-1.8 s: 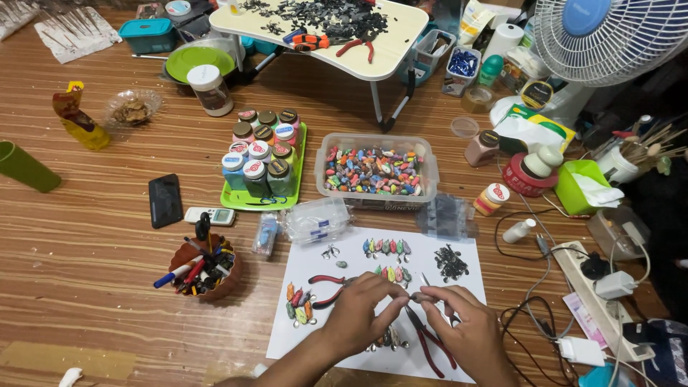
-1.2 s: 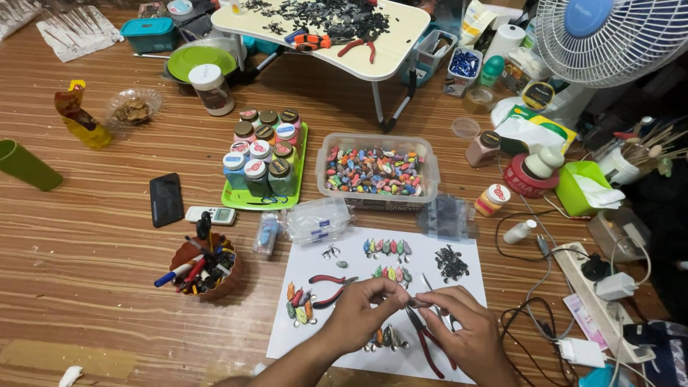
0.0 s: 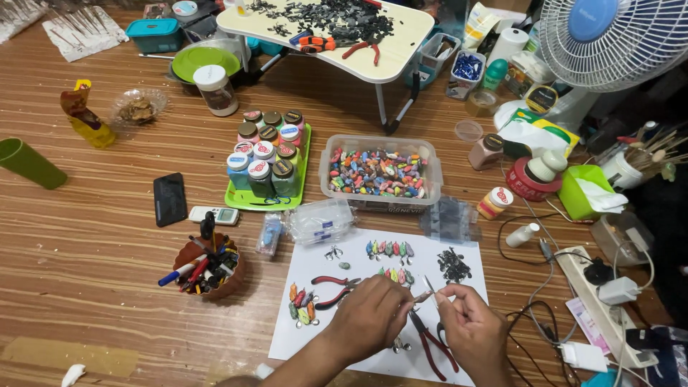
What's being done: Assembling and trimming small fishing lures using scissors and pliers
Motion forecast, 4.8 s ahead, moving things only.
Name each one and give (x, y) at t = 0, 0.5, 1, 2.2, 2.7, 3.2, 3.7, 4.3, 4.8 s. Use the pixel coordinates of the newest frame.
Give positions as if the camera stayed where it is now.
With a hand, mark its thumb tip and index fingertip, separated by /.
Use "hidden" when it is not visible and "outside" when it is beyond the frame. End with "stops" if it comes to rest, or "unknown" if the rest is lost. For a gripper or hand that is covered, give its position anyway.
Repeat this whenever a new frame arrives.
small brownish fishing lure: (421, 298) (419, 299) (419, 321) (419, 311) (415, 308) (414, 318) (409, 309) (397, 296) (387, 281)
left hand: (409, 303)/(410, 298) (406, 306)/(408, 298) (413, 315)/(419, 309) (415, 315)/(416, 310) (412, 309)/(411, 307) (405, 318)/(410, 321) (412, 317)/(409, 306) (397, 302)/(396, 293) (387, 290)/(385, 284)
right hand: (441, 301)/(442, 297) (433, 306)/(431, 295) (425, 319)/(426, 311) (427, 315)/(428, 307) (426, 312)/(428, 306) (425, 318)/(423, 308) (427, 313)/(426, 307) (462, 284)/(462, 277) (493, 271)/(490, 267)

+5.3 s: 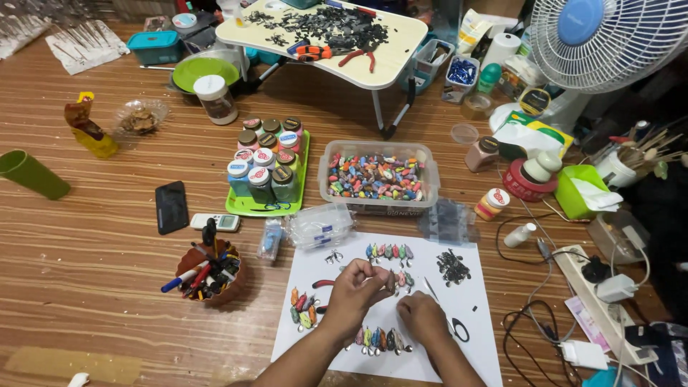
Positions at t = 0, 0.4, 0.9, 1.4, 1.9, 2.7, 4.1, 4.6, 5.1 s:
small brownish fishing lure: (389, 281) (396, 282) (395, 280) (401, 290) (401, 296) (403, 312) (410, 305) (408, 305) (411, 294)
left hand: (382, 278)/(370, 277) (389, 279)/(389, 270) (391, 281)/(387, 272) (397, 294)/(392, 284) (398, 298)/(401, 272) (398, 307)/(408, 305) (406, 309)/(418, 303) (404, 310)/(417, 301) (404, 297)/(413, 278)
right hand: (402, 308)/(401, 310) (402, 308)/(405, 293) (404, 313)/(409, 302) (416, 303)/(419, 296) (415, 305)/(406, 298) (413, 313)/(399, 310) (422, 319)/(420, 304) (419, 321)/(420, 305) (416, 313)/(421, 297)

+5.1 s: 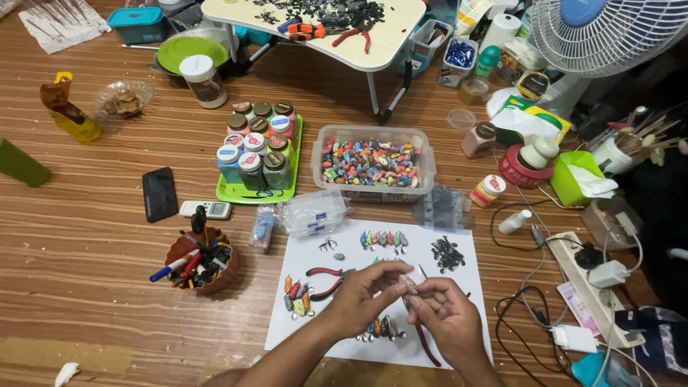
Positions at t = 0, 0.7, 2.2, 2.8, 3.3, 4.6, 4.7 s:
small brownish fishing lure: (409, 287) (394, 289) (400, 305) (401, 305) (395, 299) stops
red-handled needle-nose pliers: (421, 333) (419, 329) (446, 317) (447, 318) (441, 310) (446, 307) (446, 307)
left hand: (402, 290)/(411, 271) (400, 307)/(403, 280) (405, 318)/(402, 300) (408, 316)/(403, 302) (401, 308)/(397, 296) (401, 310)/(393, 290) (401, 310)/(392, 291)
right hand: (414, 306)/(419, 290) (425, 356)/(430, 328) (464, 328)/(462, 324) (458, 329)/(467, 332) (458, 310)/(462, 303) (463, 318)/(471, 308) (464, 317)/(473, 310)

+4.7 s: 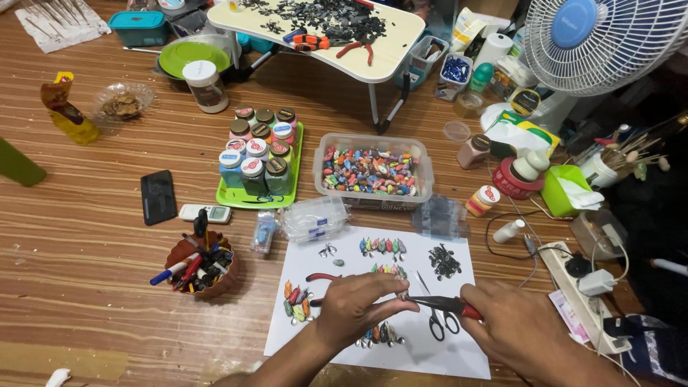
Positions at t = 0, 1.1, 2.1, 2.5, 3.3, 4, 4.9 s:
small brownish fishing lure: (402, 293) (401, 294) (400, 293) (400, 293) (390, 272) (406, 289) (415, 303)
red-handled needle-nose pliers: (454, 305) (449, 298) (448, 297) (447, 298) (405, 308) stops
left hand: (411, 307)/(403, 289) (410, 302)/(403, 286) (407, 301)/(403, 286) (407, 302)/(402, 289) (383, 274)/(395, 262) (399, 294)/(403, 284) (408, 308)/(416, 296)
right hand: (467, 317)/(476, 310) (464, 306)/(473, 293) (464, 305)/(471, 295) (463, 301)/(468, 292) (404, 320)/(408, 308) (417, 306)/(416, 286) (416, 317)/(420, 302)

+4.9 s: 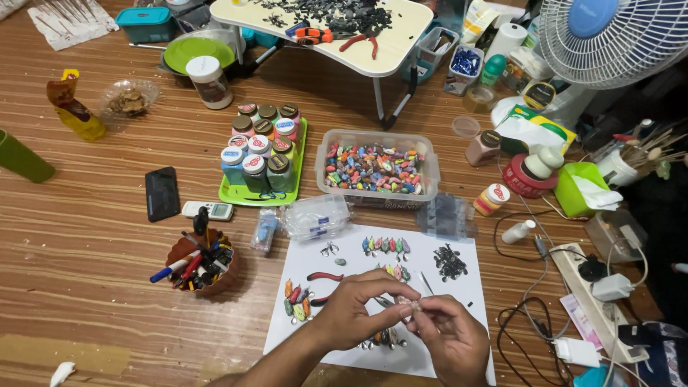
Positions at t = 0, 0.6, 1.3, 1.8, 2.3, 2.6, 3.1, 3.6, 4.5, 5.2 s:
small brownish fishing lure: (415, 307) (413, 304) (414, 309) (397, 280) (394, 286) (396, 293) (398, 300) (398, 302) (412, 330) (400, 303)
red-handled needle-nose pliers: (402, 317) (402, 317) (402, 317) (402, 317) (405, 315) (437, 303) (434, 317) (434, 317) (437, 321) (436, 306)
left hand: (406, 313)/(415, 301) (400, 309)/(410, 290) (400, 309)/(412, 295) (387, 279)/(398, 273) (398, 299)/(401, 278) (401, 311)/(406, 284) (402, 317)/(406, 295) (402, 320)/(406, 298) (406, 343)/(420, 330) (406, 319)/(409, 296)
right hand: (416, 321)/(421, 306) (415, 330)/(427, 315) (414, 335)/(429, 319) (423, 307)/(425, 297) (412, 336)/(418, 315) (430, 310)/(425, 312) (439, 325)/(425, 315) (445, 327)/(426, 314) (442, 330)/(456, 329) (436, 309)/(426, 296)

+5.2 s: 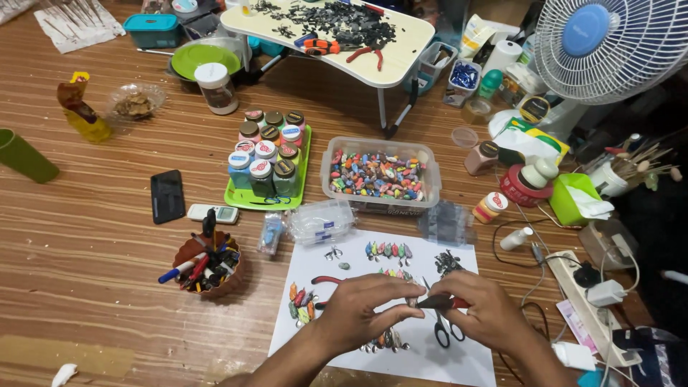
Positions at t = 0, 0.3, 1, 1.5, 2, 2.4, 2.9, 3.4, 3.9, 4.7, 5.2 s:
small brownish fishing lure: (412, 301) (407, 295) (402, 290) (397, 285) (384, 261) (393, 272) (410, 291) (415, 289) (417, 303) stops
red-handled needle-nose pliers: (447, 303) (448, 301) (455, 296) (448, 290) (408, 312) (400, 317) (410, 320) stops
left hand: (418, 317)/(421, 294) (414, 308)/(416, 287) (408, 298)/(405, 282) (399, 289)/(398, 278) (390, 275)/(391, 254) (401, 284)/(403, 266) (410, 305)/(416, 280) (418, 317)/(418, 277) (413, 310)/(425, 297) (414, 316)/(426, 305) (407, 310)/(419, 296)
right hand: (442, 309)/(432, 296) (446, 310)/(438, 296) (466, 302)/(481, 290) (462, 284)/(467, 278) (408, 320)/(414, 320) (401, 328)/(404, 321) (421, 299)/(416, 293) (423, 303)/(420, 287) (425, 318)/(428, 301) (425, 326)/(429, 307) (418, 330)/(431, 317)

